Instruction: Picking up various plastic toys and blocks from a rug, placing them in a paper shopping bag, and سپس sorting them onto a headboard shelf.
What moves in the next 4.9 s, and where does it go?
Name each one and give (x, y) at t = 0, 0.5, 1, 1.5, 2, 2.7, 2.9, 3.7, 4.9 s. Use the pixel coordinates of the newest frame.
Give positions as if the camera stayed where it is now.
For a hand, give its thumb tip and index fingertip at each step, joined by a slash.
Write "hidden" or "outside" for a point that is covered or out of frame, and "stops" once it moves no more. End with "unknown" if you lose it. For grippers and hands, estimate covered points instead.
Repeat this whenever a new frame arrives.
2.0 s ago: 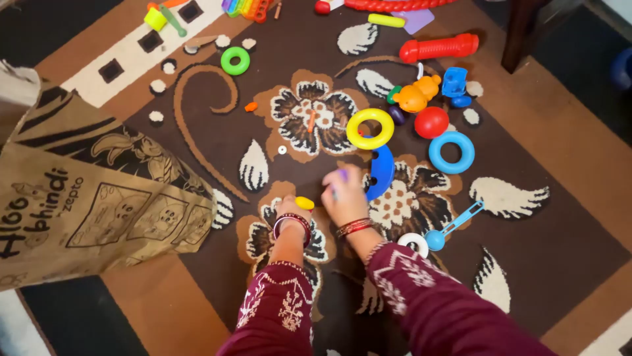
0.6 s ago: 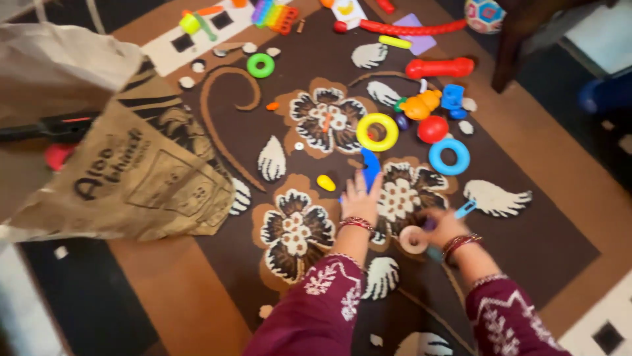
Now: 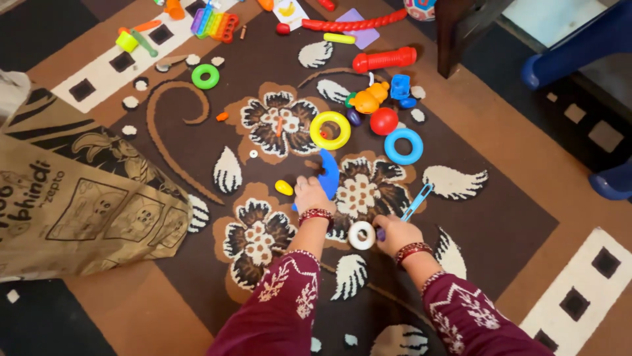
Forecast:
yellow ring: (330, 131) (330, 131) (331, 141) (339, 155) outside outside (11, 205) stops
light blue ring: (404, 146) (404, 146) (408, 143) (287, 139) outside (1, 183) (23, 191) stops
small white ring: (361, 235) (350, 231) (402, 184) (374, 164) outside outside outside stops
dark blue curved toy: (329, 174) (362, 158) (367, 164) (356, 143) outside outside outside stops
light blue scoop: (413, 208) (413, 208) (413, 208) (413, 208) (413, 208) (413, 208) (413, 208) (413, 208) outside
small light blue cup: hidden hidden hidden (367, 193) (116, 178) (156, 315) (156, 315) (156, 315) (6, 199)
small violet plastic piece: (381, 234) (392, 204) (403, 175) (384, 165) hidden hidden hidden hidden outside
left hand: (328, 203)/(310, 181) (340, 179)/(338, 163) (362, 191)/(342, 172) (368, 163)/(359, 167) outside outside outside (230, 187)/(239, 182) outside
right hand: (376, 236)/(377, 225) (346, 232)/(350, 220) (400, 182)/(402, 172) (367, 166)/(368, 158) outside outside/(26, 130) (48, 119)/(49, 114) (352, 212)/(365, 198) outside

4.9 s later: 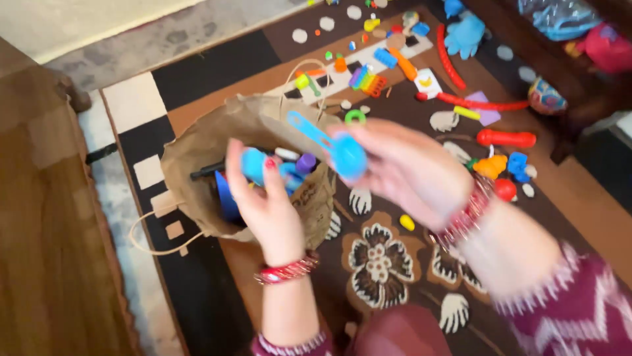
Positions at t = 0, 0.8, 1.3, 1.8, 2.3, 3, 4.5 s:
small light blue cup: (254, 164) (239, 145) stops
small yellow toy fruit: (407, 222) (407, 222) (407, 222) (396, 196) (394, 200) (395, 210) (401, 171)
dark purple toy eggplant: (453, 174) (453, 174) (453, 174) (453, 174) (448, 180) (441, 189) (388, 189)
small green toy fruit: (449, 158) (449, 158) (447, 165) (446, 172) (421, 184) hidden (391, 201)
left hand: (271, 163)/(237, 143) (413, 169)/(418, 136) (389, 222)/(374, 198) (393, 206)/(386, 199) (385, 199)/(385, 204) (382, 206)/(390, 208) (383, 172)/(393, 173)
right hand: (365, 126)/(335, 130) (539, 160)/(536, 159) (458, 175)/(442, 153) (448, 172)/(445, 170) (426, 188)/(421, 176) (437, 195)/(436, 181) (403, 152)/(398, 151)

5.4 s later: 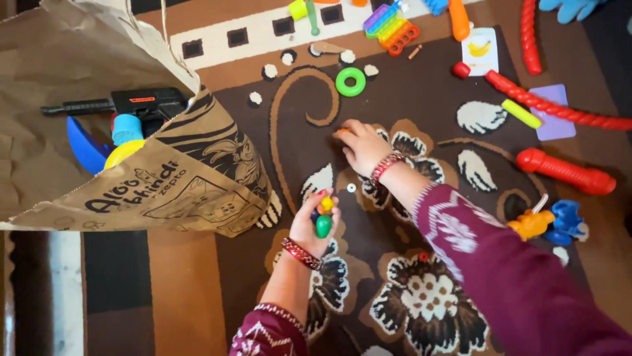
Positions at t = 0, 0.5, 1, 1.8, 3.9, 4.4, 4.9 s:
small green toy fruit: (323, 226) (305, 224) (306, 222) (308, 219) hidden hidden hidden
small red toy fruit: (461, 70) (461, 70) (445, 73) (364, 202) hidden hidden hidden
left hand: (320, 193)/(328, 192) (306, 199)/(303, 206) (310, 207)/(306, 206) (310, 200)/(306, 202) outside outside outside
right hand: (347, 150)/(336, 135) (424, 102)/(427, 104) (446, 98)/(433, 85) (368, 204)/(362, 199) outside outside outside

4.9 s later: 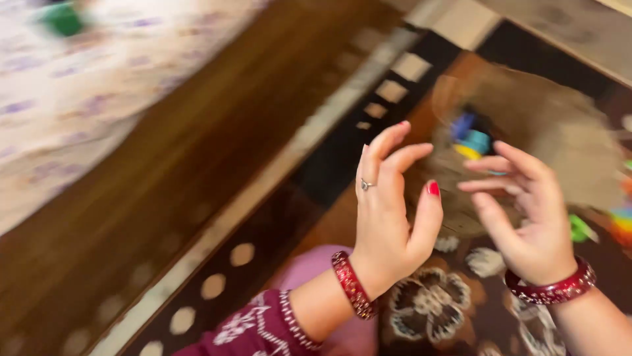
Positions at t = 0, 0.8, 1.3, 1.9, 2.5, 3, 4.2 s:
orange toy bear: hidden outside (615, 343) (566, 316) (603, 291) hidden (612, 79)
left hand: (427, 185)/(413, 150) (531, 326)/(553, 316) (562, 313)/(554, 327) (528, 299)/(526, 288) (538, 292)/(543, 280) (521, 287)/(522, 276) (572, 24)/(566, 22)
right hand: (481, 201)/(501, 148) outside outside/(608, 336) outside outside outside outside

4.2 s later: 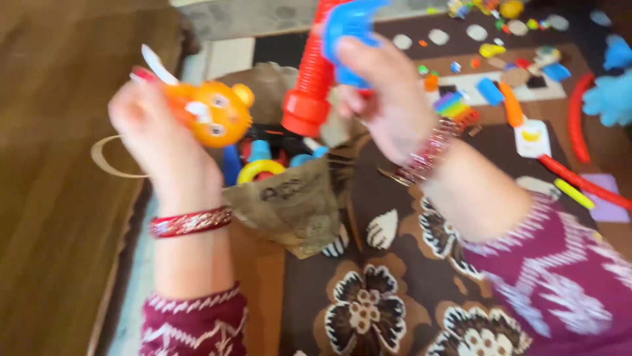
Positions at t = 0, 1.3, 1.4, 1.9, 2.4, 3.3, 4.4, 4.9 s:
orange toy bear: (205, 113) hidden hidden hidden hidden hidden (269, 217) (269, 217)
blue toy cart: (351, 35) hidden hidden hidden hidden hidden (300, 211) (300, 211)
small blue oval toy: hidden (603, 295) (590, 271) (477, 231) (417, 255) outside hidden hidden
red ribbed tube: (314, 71) (298, 158) stops
left hand: (162, 80)/(162, 79) (461, 268)/(461, 249) (462, 262)/(459, 250) (434, 221)/(432, 231) (353, 223)/(362, 233) outside unknown
right hand: (348, 55)/(328, 46) (578, 298)/(588, 289) (552, 275)/(558, 269) (540, 251)/(550, 242) (452, 249)/(446, 230) (286, 283)/(264, 261) (264, 197)/(257, 188) (439, 108)/(428, 105)

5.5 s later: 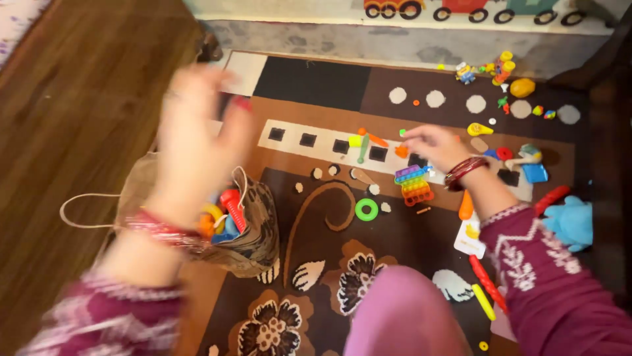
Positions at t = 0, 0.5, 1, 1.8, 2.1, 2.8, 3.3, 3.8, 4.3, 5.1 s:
left hand: (244, 108)/(236, 87) (343, 175)/(335, 166) (370, 191)/(322, 173) (371, 200)/(323, 181) (369, 200)/(323, 179) (366, 190)/(320, 176) (358, 179)/(358, 173) (321, 240)/(328, 233) (119, 272)/(120, 284) (122, 259)/(130, 263)
right hand: (412, 144)/(406, 137) (417, 198)/(415, 194) (373, 170)/(370, 157) (355, 145)/(358, 144) (360, 146)/(361, 147) (384, 177)/(380, 181) (371, 180)/(367, 182) (348, 225)/(337, 232) (220, 274)/(210, 268) (275, 200)/(274, 205)

